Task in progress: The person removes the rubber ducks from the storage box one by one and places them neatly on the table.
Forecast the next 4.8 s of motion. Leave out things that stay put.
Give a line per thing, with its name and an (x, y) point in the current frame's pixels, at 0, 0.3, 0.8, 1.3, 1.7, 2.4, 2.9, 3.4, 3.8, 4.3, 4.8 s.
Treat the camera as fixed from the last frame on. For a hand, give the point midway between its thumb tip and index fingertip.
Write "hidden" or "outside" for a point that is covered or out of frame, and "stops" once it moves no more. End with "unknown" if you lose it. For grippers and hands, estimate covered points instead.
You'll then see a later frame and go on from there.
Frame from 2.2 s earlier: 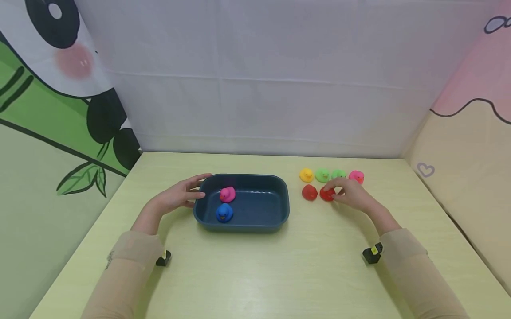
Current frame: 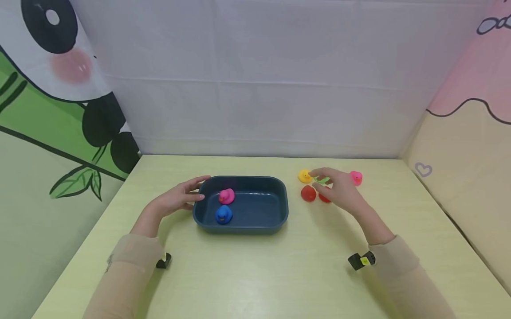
right hand: (304, 180) (294, 182) (274, 186) (252, 193) (237, 196) (218, 205) (213, 210) (214, 213) (215, 214) (218, 214) (224, 214)

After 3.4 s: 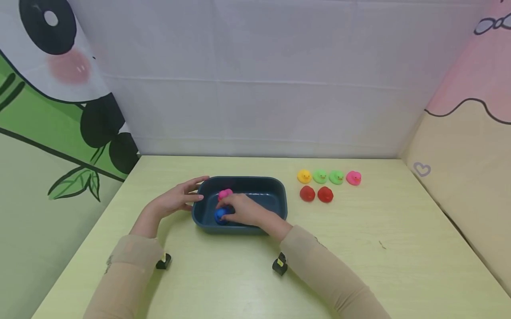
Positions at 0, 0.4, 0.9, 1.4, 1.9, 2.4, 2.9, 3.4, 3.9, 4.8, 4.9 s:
blue rubber duck: (221, 215) (222, 216) (224, 216) (231, 215) (240, 209) (253, 200) (267, 194) (287, 187) (311, 181) (335, 183) (337, 185)
right hand: (212, 213) (213, 214) (217, 214) (223, 214) (233, 208) (246, 198) (260, 192) (280, 185) (305, 180) (330, 182) (332, 182)

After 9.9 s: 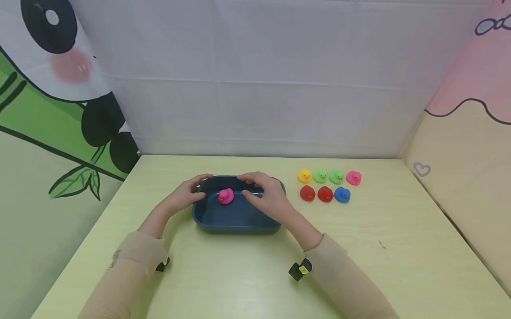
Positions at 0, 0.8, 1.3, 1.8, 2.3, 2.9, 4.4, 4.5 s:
pink rubber duck: (226, 196) (226, 196) (225, 197) (225, 199) (227, 202) (231, 206) (260, 183) (262, 181)
right hand: (234, 185) (219, 190) (217, 196) (218, 200) (219, 203) (223, 207) (254, 182) (256, 181)

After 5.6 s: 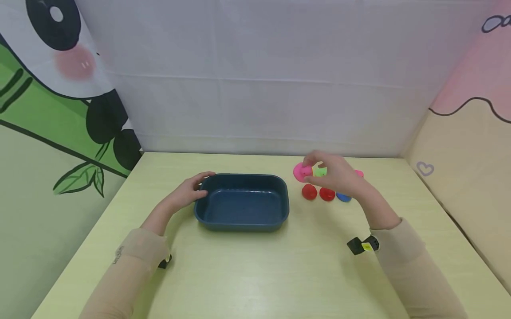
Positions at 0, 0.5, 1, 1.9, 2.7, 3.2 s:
pink rubber duck: (303, 172) (324, 171) (348, 175) (364, 183) (363, 193) (362, 194)
right hand: (296, 174) (320, 174) (343, 177) (358, 184) (357, 192) (355, 194)

